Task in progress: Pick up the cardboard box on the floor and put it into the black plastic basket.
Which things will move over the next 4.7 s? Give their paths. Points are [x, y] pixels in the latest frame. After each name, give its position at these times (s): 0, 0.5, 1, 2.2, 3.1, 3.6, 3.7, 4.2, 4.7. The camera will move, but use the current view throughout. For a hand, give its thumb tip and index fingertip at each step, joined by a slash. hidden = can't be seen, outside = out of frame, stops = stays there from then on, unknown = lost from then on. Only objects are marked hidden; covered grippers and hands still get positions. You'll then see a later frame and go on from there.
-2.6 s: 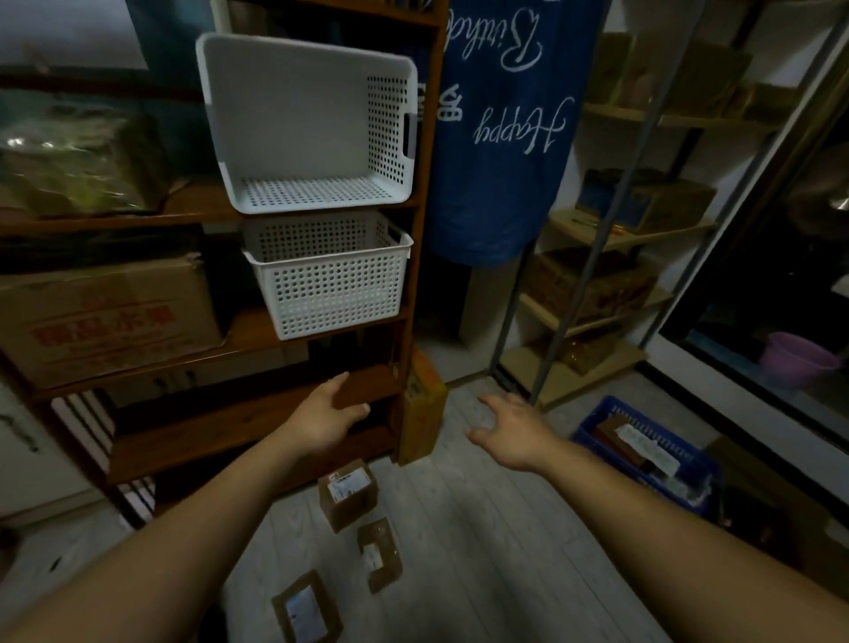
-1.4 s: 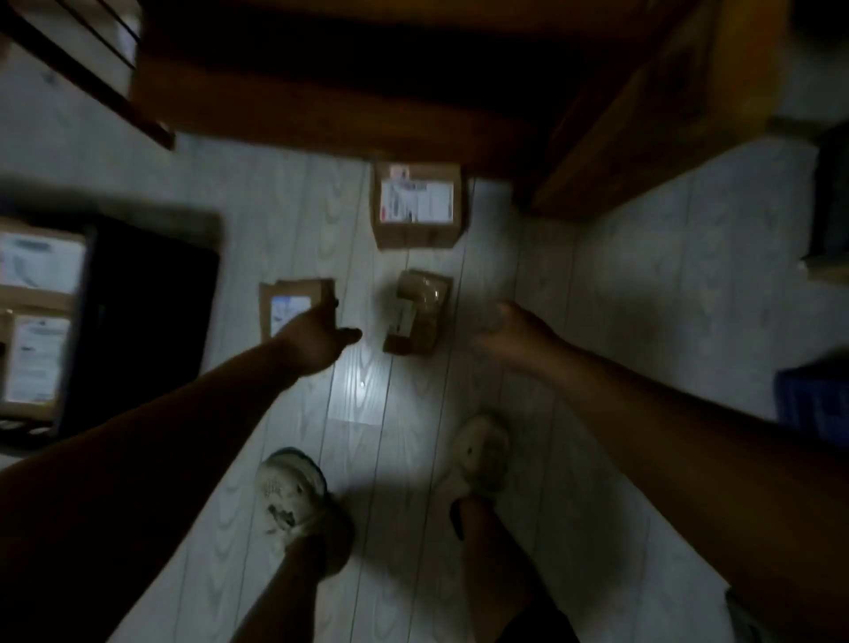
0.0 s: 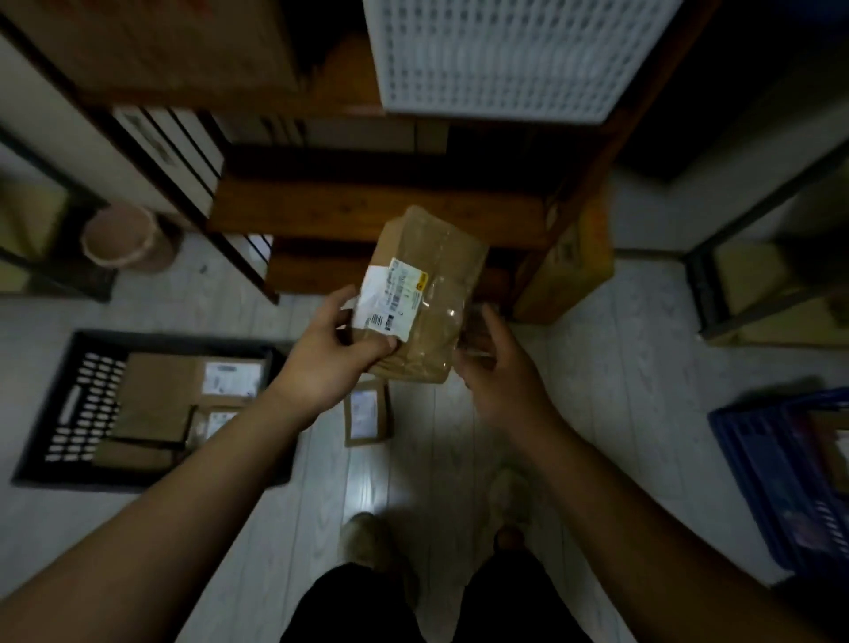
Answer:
narrow taped cardboard box: [419, 297] [359, 327] hidden hidden outside outside outside [146, 432] [172, 429]
left hand: [393, 336]/[363, 281] [183, 516]/[155, 214] unknown

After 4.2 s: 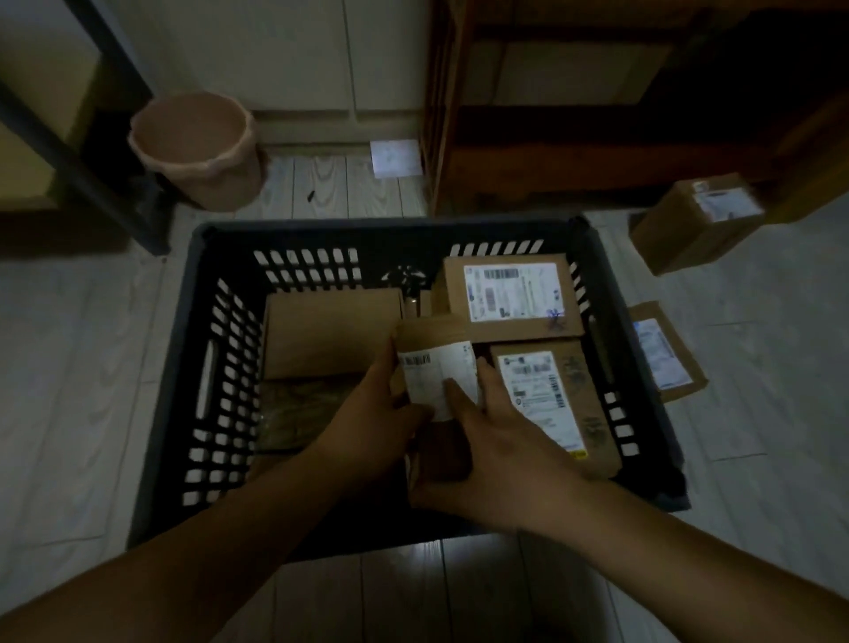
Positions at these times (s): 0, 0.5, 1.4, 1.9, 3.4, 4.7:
narrow taped cardboard box: [439, 391] [438, 397] [432, 412] [460, 415] [468, 419] [468, 419]
left hand: [432, 407]/[423, 329] [438, 431]/[427, 357] [411, 410]/[413, 350] [449, 423]/[443, 356] [546, 436]/[519, 204] unknown
right hand: [409, 496]/[446, 362] [436, 480]/[440, 394] [477, 341]/[473, 291] [484, 323]/[481, 280] [786, 366]/[762, 206] unknown

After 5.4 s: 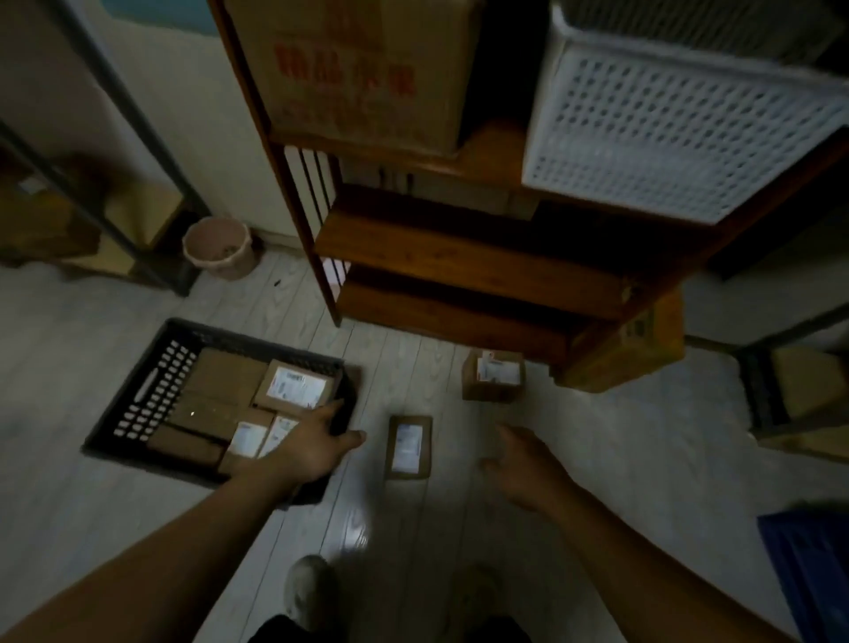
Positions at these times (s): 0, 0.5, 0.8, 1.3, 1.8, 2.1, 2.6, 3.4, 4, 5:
flat cardboard box with blue-marked label: [409, 447] [409, 447] [407, 447] [419, 394] [415, 373] [399, 358] [237, 317] outside outside outside
left hand: [364, 432]/[343, 398] [397, 462]/[380, 444] [403, 466]/[396, 455] [407, 416]/[399, 403] [398, 399]/[388, 386] [376, 391]/[365, 374] [174, 394]/[136, 298] unknown
right hand: [474, 457]/[493, 417] [429, 465]/[442, 450] [410, 473]/[419, 459] [424, 413]/[438, 400] [416, 399]/[431, 382] [404, 399]/[425, 371] [270, 425]/[310, 341] outside outside outside

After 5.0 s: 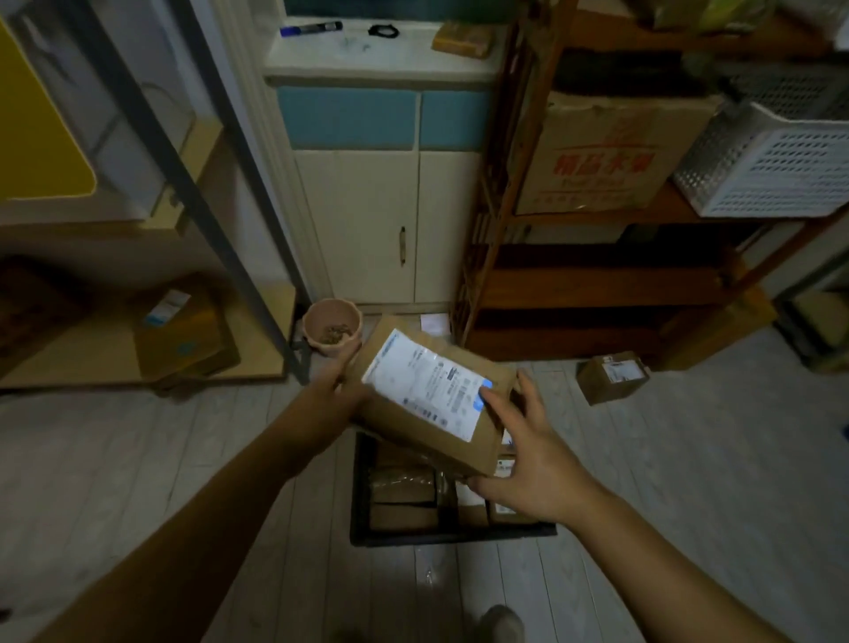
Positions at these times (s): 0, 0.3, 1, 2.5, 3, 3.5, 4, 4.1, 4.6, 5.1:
flat cardboard box with blue-marked label: [428, 394] [424, 456] [409, 490] [411, 503] stops
left hand: [378, 375]/[371, 331] [406, 465]/[393, 440] [396, 499]/[391, 453] [447, 472]/[430, 407] [696, 474]/[673, 358] outside outside outside outside/[812, 230] [763, 316]/[720, 294]
right hand: [468, 489]/[482, 377] [452, 496]/[450, 441] [422, 500]/[420, 460] [518, 478]/[523, 425] [809, 511]/[845, 442] outside outside outside outside [804, 302]/[792, 270]

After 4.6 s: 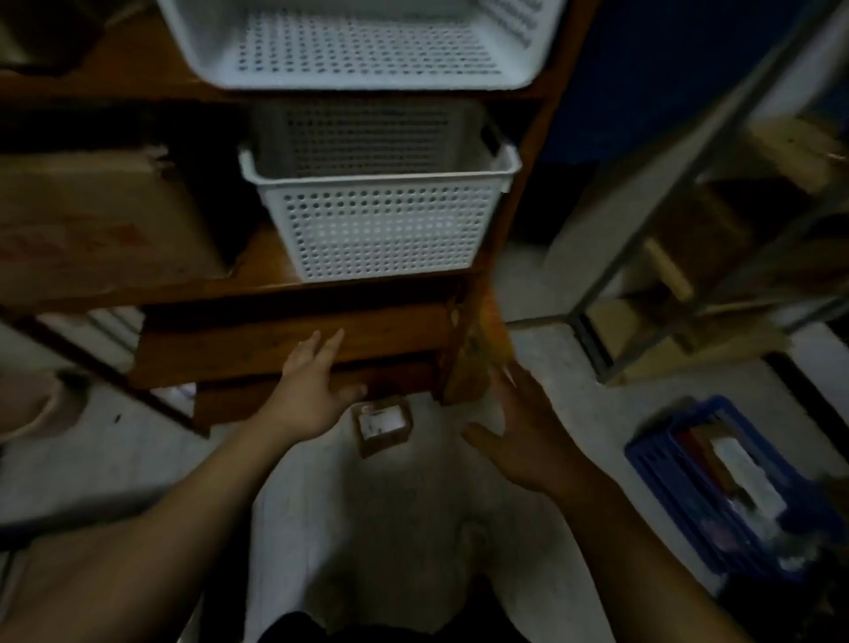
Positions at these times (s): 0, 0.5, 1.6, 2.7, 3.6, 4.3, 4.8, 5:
cardboard box with red-edged sticker: [382, 426] [382, 426] [375, 418] [346, 414] outside outside outside outside
left hand: [364, 381]/[337, 323] [386, 402]/[347, 374] [373, 431]/[355, 417] [312, 443]/[282, 412] unknown
right hand: [455, 415]/[489, 342] [426, 382]/[434, 336] [385, 419]/[392, 395] [362, 438]/[370, 386] outside unknown

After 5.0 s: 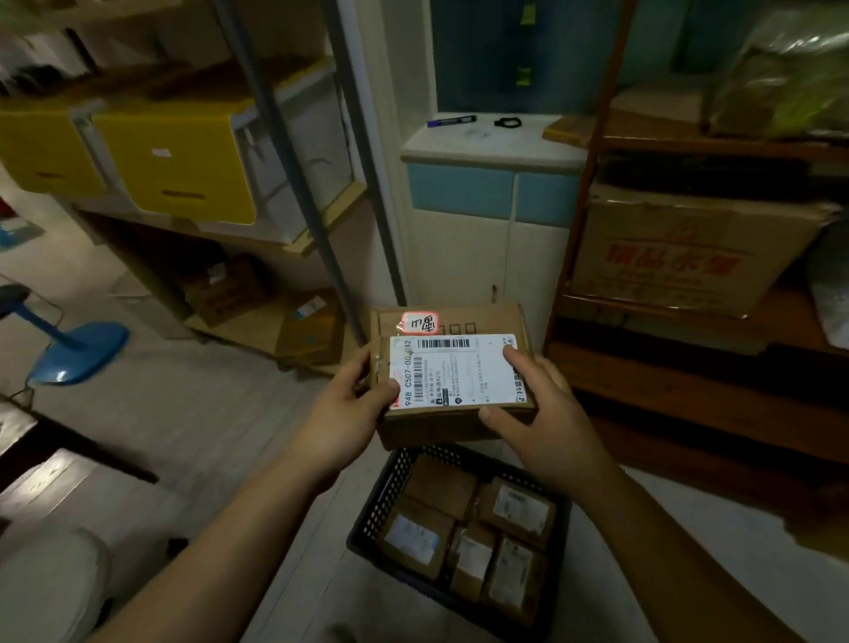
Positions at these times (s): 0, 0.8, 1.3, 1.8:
cardboard box with red-edged sticker: [451, 371] [435, 404] [443, 468] [445, 487]
left hand: [393, 379]/[386, 335] [406, 400]/[405, 386] [428, 470]/[425, 454] [431, 473]/[428, 451]
right hand: [481, 407]/[502, 342] [440, 427]/[463, 402] [450, 483]/[467, 466] [467, 480]/[486, 468]

